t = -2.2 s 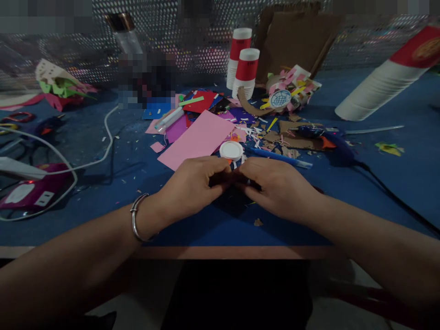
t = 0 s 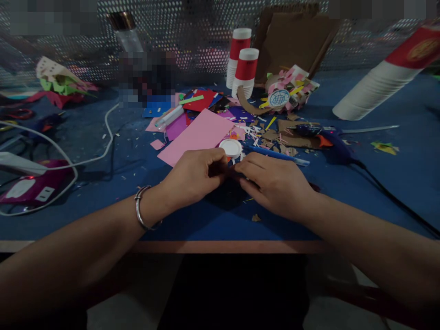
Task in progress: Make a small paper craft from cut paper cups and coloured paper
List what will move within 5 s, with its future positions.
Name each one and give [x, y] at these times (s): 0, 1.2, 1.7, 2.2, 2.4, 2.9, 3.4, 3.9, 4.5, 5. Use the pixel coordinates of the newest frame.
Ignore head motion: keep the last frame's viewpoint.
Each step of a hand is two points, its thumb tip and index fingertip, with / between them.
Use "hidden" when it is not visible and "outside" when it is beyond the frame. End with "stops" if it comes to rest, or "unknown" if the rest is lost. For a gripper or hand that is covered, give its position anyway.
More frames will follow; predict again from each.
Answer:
small pink paper piece: [231, 169] [234, 167] [236, 170] [239, 172] [239, 172] [238, 169] [238, 164] [238, 167] [238, 173] [240, 169]
left hand: [222, 176]/[226, 175] [236, 173]/[227, 168] [245, 180]/[234, 168] [243, 190]/[237, 168] [243, 184]/[238, 165] [248, 183]/[236, 169] [250, 177]/[234, 168] [246, 174]/[233, 170] stops
right hand: [240, 175]/[234, 175] [240, 167]/[238, 168] [242, 169]/[242, 173] [243, 170]/[244, 173] [244, 169]/[245, 172] [243, 168]/[244, 171] [243, 166]/[244, 168] [244, 168]/[240, 171] [245, 173]/[242, 178] [251, 171]/[245, 173]

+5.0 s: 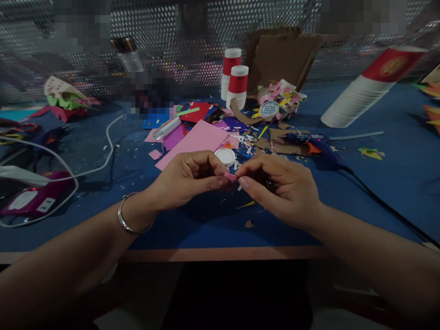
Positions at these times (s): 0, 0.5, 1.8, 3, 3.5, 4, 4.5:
small pink paper piece: [231, 178] [229, 187] [231, 175] [232, 177] [232, 170] stops
left hand: [236, 184]/[226, 179] [234, 194]/[227, 189] [235, 181]/[226, 180] [244, 186]/[232, 179] [234, 172]/[233, 170] [225, 181]/[236, 181] [236, 176]/[230, 182]
right hand: [241, 179]/[236, 181] [229, 193]/[224, 182] [239, 187]/[231, 188] [236, 181]/[239, 181] [232, 175]/[236, 171] [235, 176]/[233, 178] [236, 177]/[237, 182]

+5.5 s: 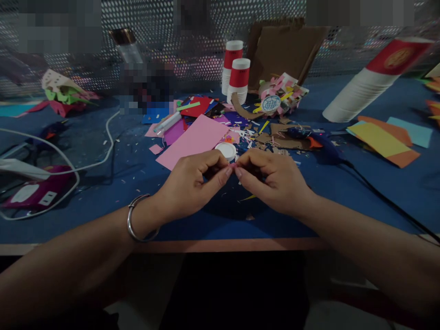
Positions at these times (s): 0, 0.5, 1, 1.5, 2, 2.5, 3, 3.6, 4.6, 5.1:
small pink paper piece: [232, 166] [231, 167] [230, 167] [228, 168] [230, 165] [231, 168] [230, 170] [232, 164] [232, 164] [227, 159]
left hand: [233, 171]/[225, 180] [227, 173]/[226, 182] [226, 180]/[224, 191] [237, 158]/[231, 171] [236, 166]/[230, 151] [236, 174]/[231, 150] [235, 181]/[231, 155] [236, 165]/[229, 162] [232, 160]/[220, 166] [229, 153]/[226, 153]
right hand: [235, 171]/[239, 178] [239, 172]/[243, 181] [237, 180]/[240, 185] [237, 172]/[234, 173] [233, 175]/[230, 167] [236, 174]/[231, 167] [238, 172]/[231, 173] [237, 168]/[233, 165] [233, 170]/[231, 158] [233, 168]/[231, 156]

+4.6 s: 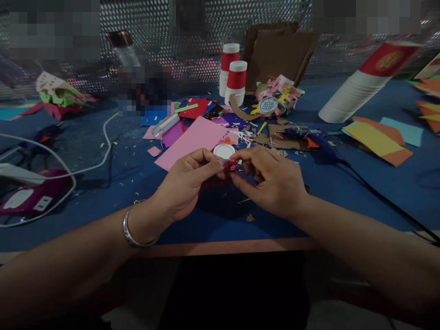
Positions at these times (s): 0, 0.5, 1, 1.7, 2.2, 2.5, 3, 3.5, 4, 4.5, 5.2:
small pink paper piece: [232, 166] [227, 160] [229, 166] [223, 176] [226, 172] [227, 171] [230, 168] [232, 168] [232, 179] stops
left hand: [232, 162]/[219, 167] [229, 154]/[225, 154] [234, 163]/[231, 167] [233, 185]/[228, 172] [234, 179]/[220, 167] [235, 180]/[220, 160] [237, 173]/[220, 163] [236, 173]/[227, 161] [220, 171]/[226, 170] [222, 166]/[224, 159] [235, 162]/[226, 160]
right hand: [233, 172]/[231, 160] [233, 169]/[231, 158] [237, 172]/[230, 171] [234, 182]/[223, 183] [235, 178]/[228, 177] [239, 175]/[230, 176] [236, 172]/[232, 169] [238, 173]/[233, 169] [245, 164]/[243, 165] [256, 150]/[256, 151] [237, 156]/[246, 161]

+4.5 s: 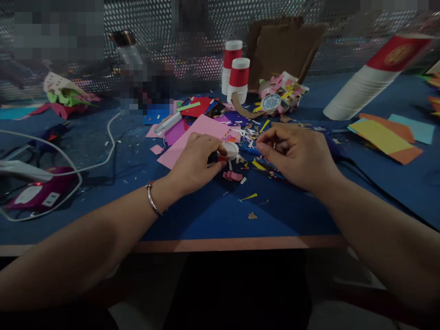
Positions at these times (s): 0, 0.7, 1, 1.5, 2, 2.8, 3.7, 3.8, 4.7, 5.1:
white cut cup base with orange strips: [228, 150] [233, 144] [234, 144] [223, 141] [221, 144] [214, 141] [220, 149] [220, 149] [225, 152] [228, 154]
dark blue hot glue gun: [329, 139] [329, 139] [329, 139] [329, 139] [329, 139] [315, 133] [319, 129] [319, 126] [293, 114] [289, 115]
left hand: [224, 164]/[226, 157] [237, 159]/[228, 158] [237, 157]/[221, 148] [227, 150]/[216, 133] [231, 152]/[219, 139] [213, 146]/[213, 134] [215, 148]/[217, 144] [215, 149]/[216, 144] [222, 149]/[220, 144] [225, 149]/[223, 146]
right hand: [258, 147]/[259, 149] [239, 154]/[249, 158] [240, 153]/[250, 159] [233, 163]/[242, 171] [235, 165]/[242, 173] [317, 136]/[322, 136] [315, 140]/[331, 131] [316, 137]/[333, 128] [294, 138]/[311, 125] [291, 141]/[307, 131]

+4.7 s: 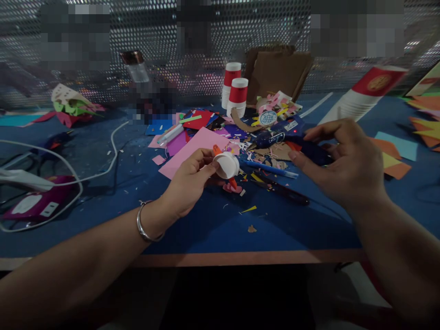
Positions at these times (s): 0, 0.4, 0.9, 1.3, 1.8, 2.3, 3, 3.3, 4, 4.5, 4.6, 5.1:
white cut cup base with orange strips: [226, 166] [229, 168] [229, 169] [229, 169] [229, 169] [227, 169] [229, 167] [224, 160] [225, 161] [226, 162] [225, 161] [227, 157]
dark blue hot glue gun: [289, 134] [285, 135] [285, 135] [284, 136] [286, 136] [284, 135] [289, 132] [292, 128] [288, 131] [290, 131] [291, 130] [308, 131]
right hand: [290, 154]/[305, 142] [287, 157]/[302, 148] [289, 156]/[302, 152] [288, 156]/[302, 152] [290, 156]/[307, 154] [292, 155]/[307, 156] [294, 152]/[309, 153] [293, 152]/[312, 150] [295, 153]/[309, 152] [297, 151]/[312, 155] [297, 151]/[313, 155] [304, 146]/[320, 142]

